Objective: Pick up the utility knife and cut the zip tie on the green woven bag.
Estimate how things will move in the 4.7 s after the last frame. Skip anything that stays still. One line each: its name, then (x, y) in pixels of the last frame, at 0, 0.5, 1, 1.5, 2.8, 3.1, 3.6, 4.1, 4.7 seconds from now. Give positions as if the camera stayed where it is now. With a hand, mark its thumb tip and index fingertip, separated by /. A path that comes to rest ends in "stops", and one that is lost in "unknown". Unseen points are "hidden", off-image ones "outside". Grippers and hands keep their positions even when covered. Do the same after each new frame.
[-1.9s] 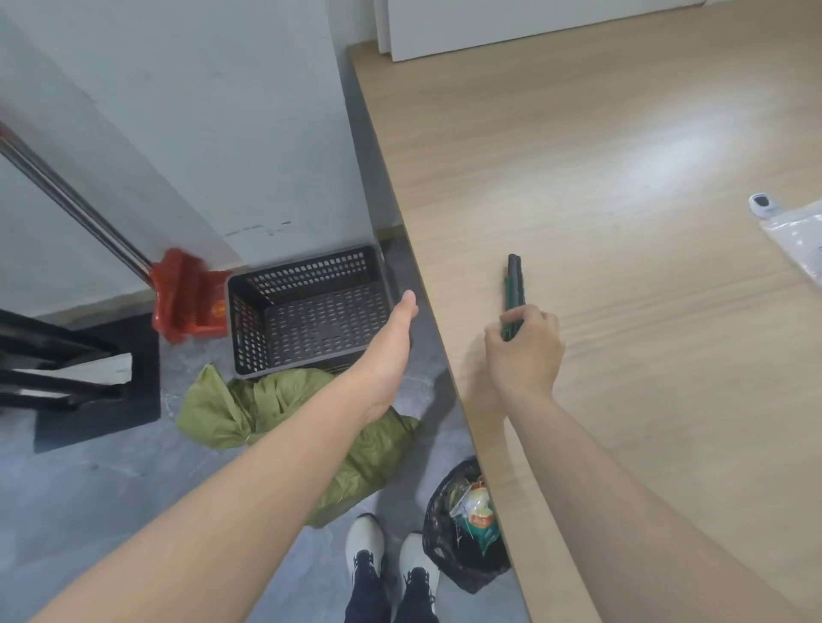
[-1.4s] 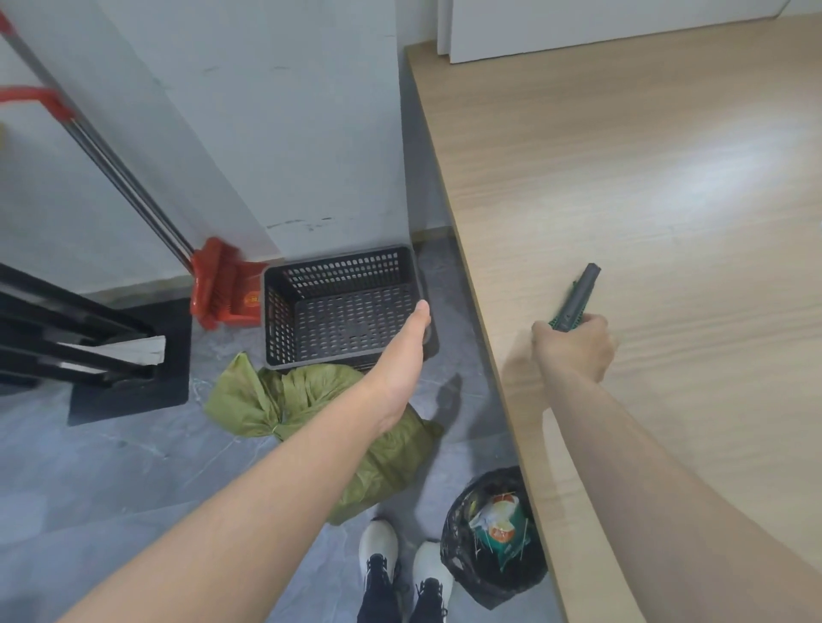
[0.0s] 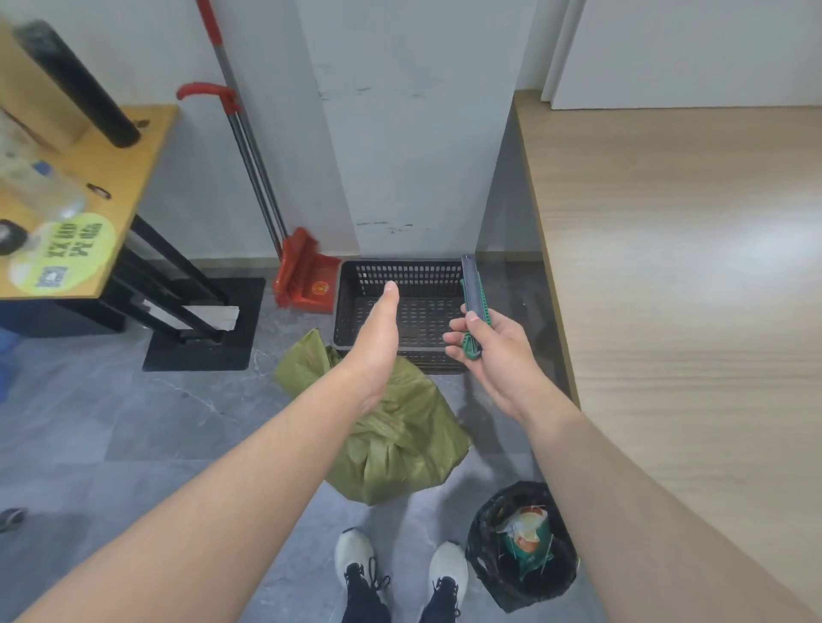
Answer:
green and black utility knife: (474, 308) (371, 355) (343, 404) (369, 410) (361, 412) (355, 418) (349, 411) (351, 419) (366, 430)
green woven bag: (388, 424) (388, 424) (388, 424) (388, 424) (373, 433) (369, 432) (371, 444) (375, 443) (380, 440)
left hand: (394, 282)/(396, 295) (264, 322)/(294, 334) (232, 375)/(264, 382) (298, 400)/(317, 399) (335, 405)/(335, 408) (329, 397)/(330, 399) (337, 409)/(336, 410) (342, 406)/(342, 409) (344, 407)/(343, 408)
right hand: (468, 315)/(459, 317) (368, 357)/(357, 364) (339, 402)/(334, 414) (370, 412)/(364, 412) (365, 411)/(358, 413) (351, 421)/(354, 414) (351, 419)/(350, 416) (350, 425)/(353, 421) (364, 438)/(369, 423)

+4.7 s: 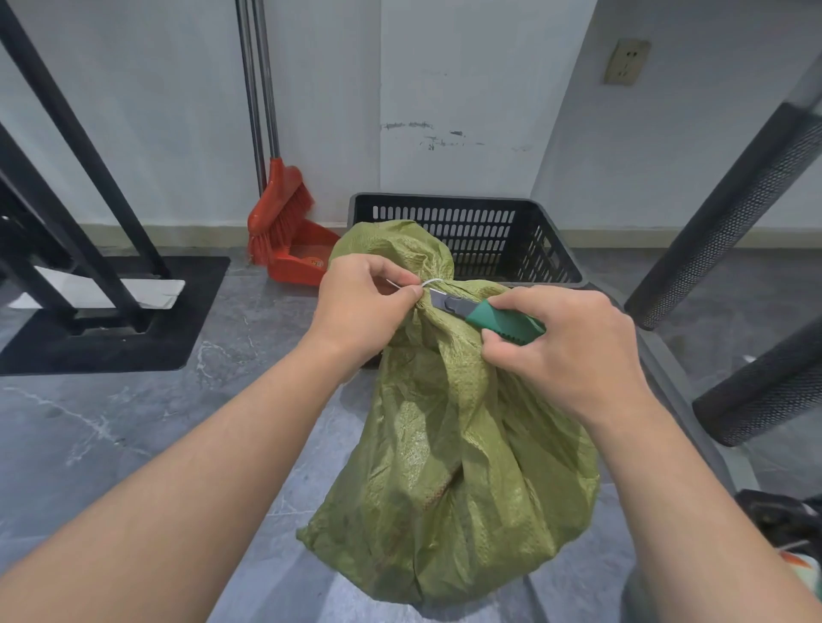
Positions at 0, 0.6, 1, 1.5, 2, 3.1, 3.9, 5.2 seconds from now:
green and black utility knife: (485, 316) (484, 313) (494, 310) (498, 300) (518, 302) (499, 311) (539, 290) (606, 338)
green woven bag: (450, 430) (450, 430) (449, 429) (451, 434) (459, 437) (447, 454) (461, 457) (475, 416)
white zip tie: (425, 284) (431, 286) (432, 282) (441, 268) (457, 277) (457, 277) (466, 303) (451, 191)
left hand: (420, 287)/(418, 288) (425, 291)/(410, 286) (438, 301)/(437, 256) (442, 284)/(430, 294) (473, 297)/(467, 284) (450, 314)/(438, 342) (461, 300)/(465, 288) (426, 182)/(434, 184)
right hand: (484, 332)/(491, 300) (487, 327)/(489, 300) (502, 320)/(507, 295) (497, 312)/(507, 283) (509, 312)/(516, 286) (490, 309)/(512, 301) (530, 315)/(521, 299) (584, 353)/(590, 333)

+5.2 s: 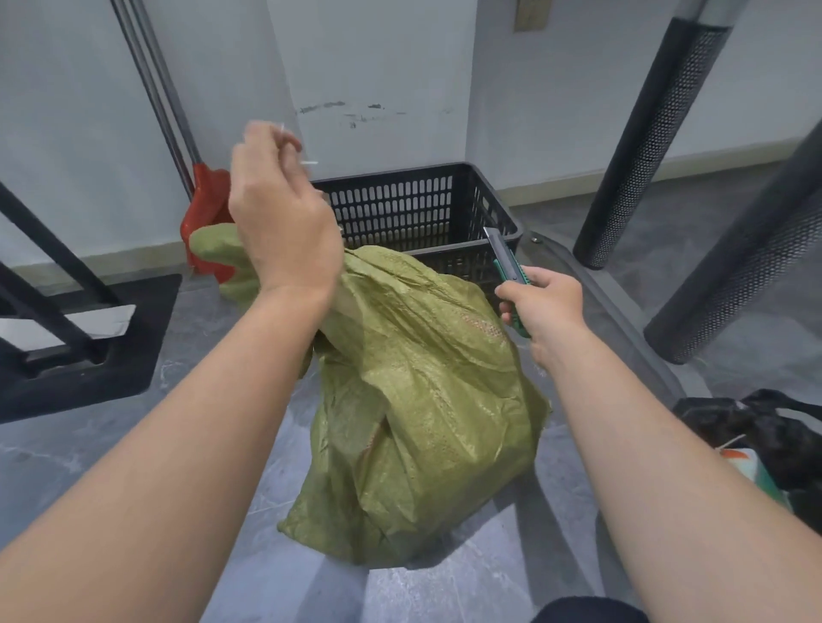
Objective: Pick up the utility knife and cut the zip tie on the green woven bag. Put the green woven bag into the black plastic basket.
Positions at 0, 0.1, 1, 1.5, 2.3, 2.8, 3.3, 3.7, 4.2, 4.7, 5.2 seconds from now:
green and black utility knife: (510, 276) (530, 284) (564, 400) (555, 415) stops
green woven bag: (405, 398) (405, 398) (405, 398) (405, 398) (405, 398) (405, 398) (405, 398) (405, 398) (390, 406) (389, 399) (337, 297)
white zip tie: (298, 152) (397, 190) (538, 340) (542, 339) (575, 332) (769, 384) (807, 471) hidden hidden hidden hidden
left hand: (278, 148)/(295, 150) (368, 148)/(382, 150) (532, 321)/(541, 322) (534, 334)/(541, 337) (553, 324)/(566, 323) (729, 362)/(718, 349) (777, 385)/(775, 397) (650, 307)/(647, 319) (374, 344)/(371, 382) (362, 320)/(361, 305) (343, 152)/(350, 148)
right hand: (501, 296)/(504, 276) (521, 302)/(520, 285) (573, 414)/(574, 406) (560, 429)/(560, 419) (575, 329)/(554, 347) (765, 374)/(746, 393) (797, 461)/(791, 476) (660, 340)/(650, 346) (385, 365)/(421, 305) (382, 362)/(389, 337) (360, 212)/(367, 230)

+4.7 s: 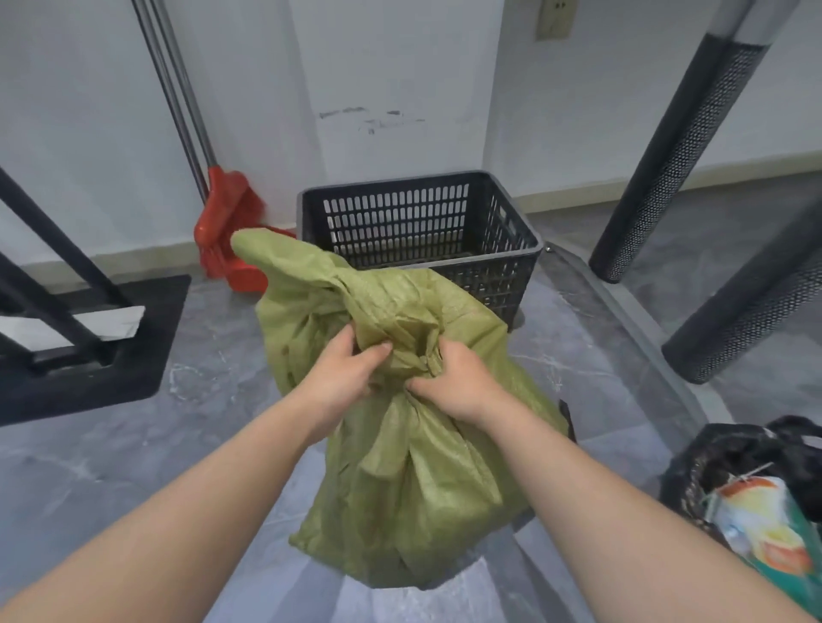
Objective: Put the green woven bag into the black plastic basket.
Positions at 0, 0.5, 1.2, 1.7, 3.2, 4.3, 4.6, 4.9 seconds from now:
green woven bag: (411, 417) (371, 341) (390, 157) (407, 203) (424, 275) (394, 225) stops
left hand: (390, 339)/(388, 323) (387, 174)/(391, 168) outside (410, 44)/(403, 108) (413, 142)/(383, 148) (266, 178)/(249, 195) (273, 167)/(251, 179) (287, 174)/(274, 174)
right hand: (407, 382)/(413, 355) (400, 234)/(404, 251) outside/(366, 25) (404, 86)/(382, 96) (409, 154)/(418, 165) (417, 137)/(403, 119) (432, 131)/(431, 120) (470, 145)/(546, 156)

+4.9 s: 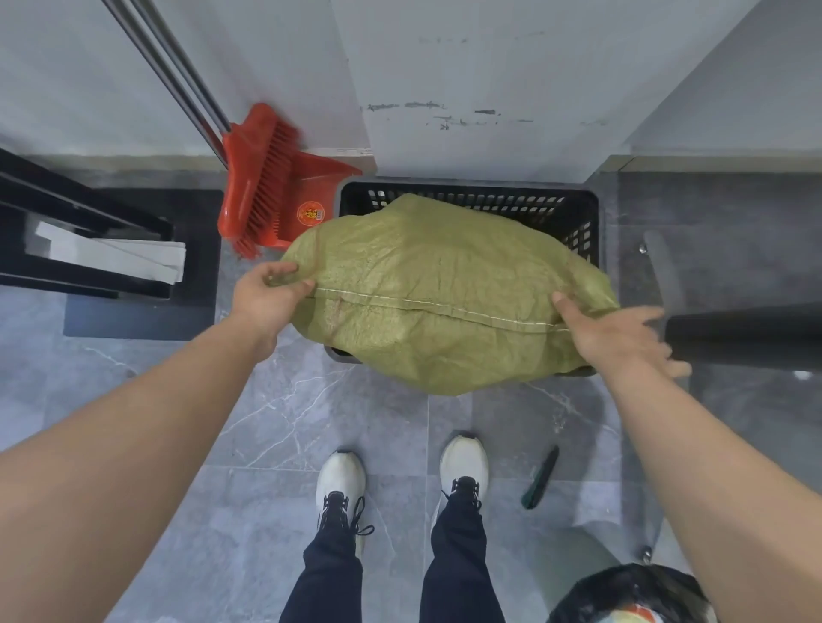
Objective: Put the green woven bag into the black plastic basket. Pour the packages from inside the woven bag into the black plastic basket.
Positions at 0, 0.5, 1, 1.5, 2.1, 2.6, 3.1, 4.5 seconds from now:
green woven bag: (443, 295) (460, 295) (466, 262) (497, 286) (469, 457) hidden hidden hidden
left hand: (313, 283)/(298, 269) (330, 298)/(321, 304) (372, 241)/(354, 265) (367, 192)/(348, 239) outside/(218, 135) unknown
right hand: (557, 292)/(659, 318) (583, 324)/(641, 319) (588, 225)/(599, 243) (715, 257)/(726, 265) outside unknown

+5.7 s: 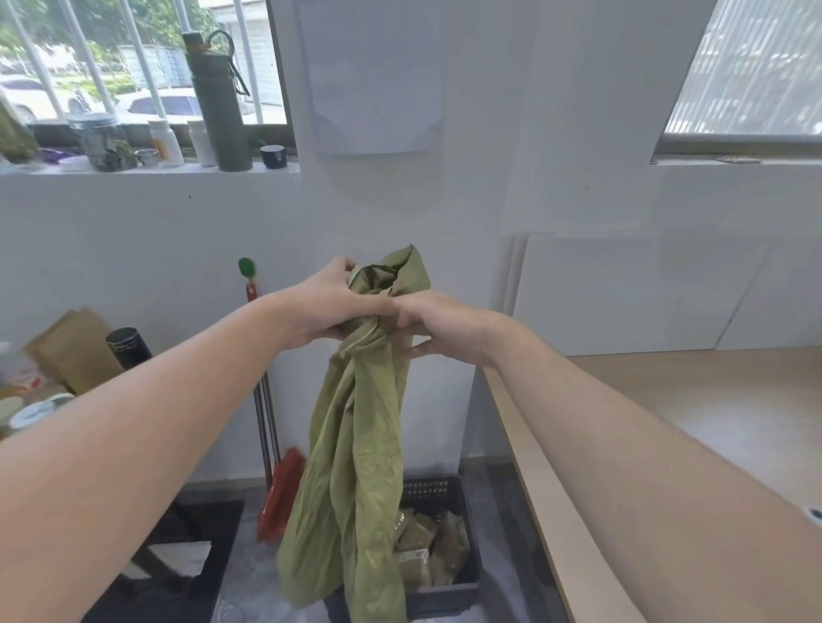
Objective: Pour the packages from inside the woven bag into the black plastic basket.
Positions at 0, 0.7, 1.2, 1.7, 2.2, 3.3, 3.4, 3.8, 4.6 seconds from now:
green woven bag: (356, 443) (345, 364) (288, 375) (315, 419) (340, 432) (329, 439) (331, 436) (311, 438) (324, 404)
left hand: (398, 314)/(373, 288) (310, 268)/(363, 244) (282, 244)/(305, 188) (324, 357)/(322, 209) (301, 292)/(321, 277) (330, 323)/(337, 263) (320, 307)/(336, 275) (321, 286)/(315, 283) (351, 337)/(336, 262)
right hand: (400, 323)/(372, 329) (383, 333)/(405, 209) (338, 273)/(345, 223) (321, 294)/(335, 283) (348, 334)/(342, 241) (358, 313)/(370, 308) (370, 323)/(375, 316) (363, 338)/(371, 234) (395, 277)/(395, 281)

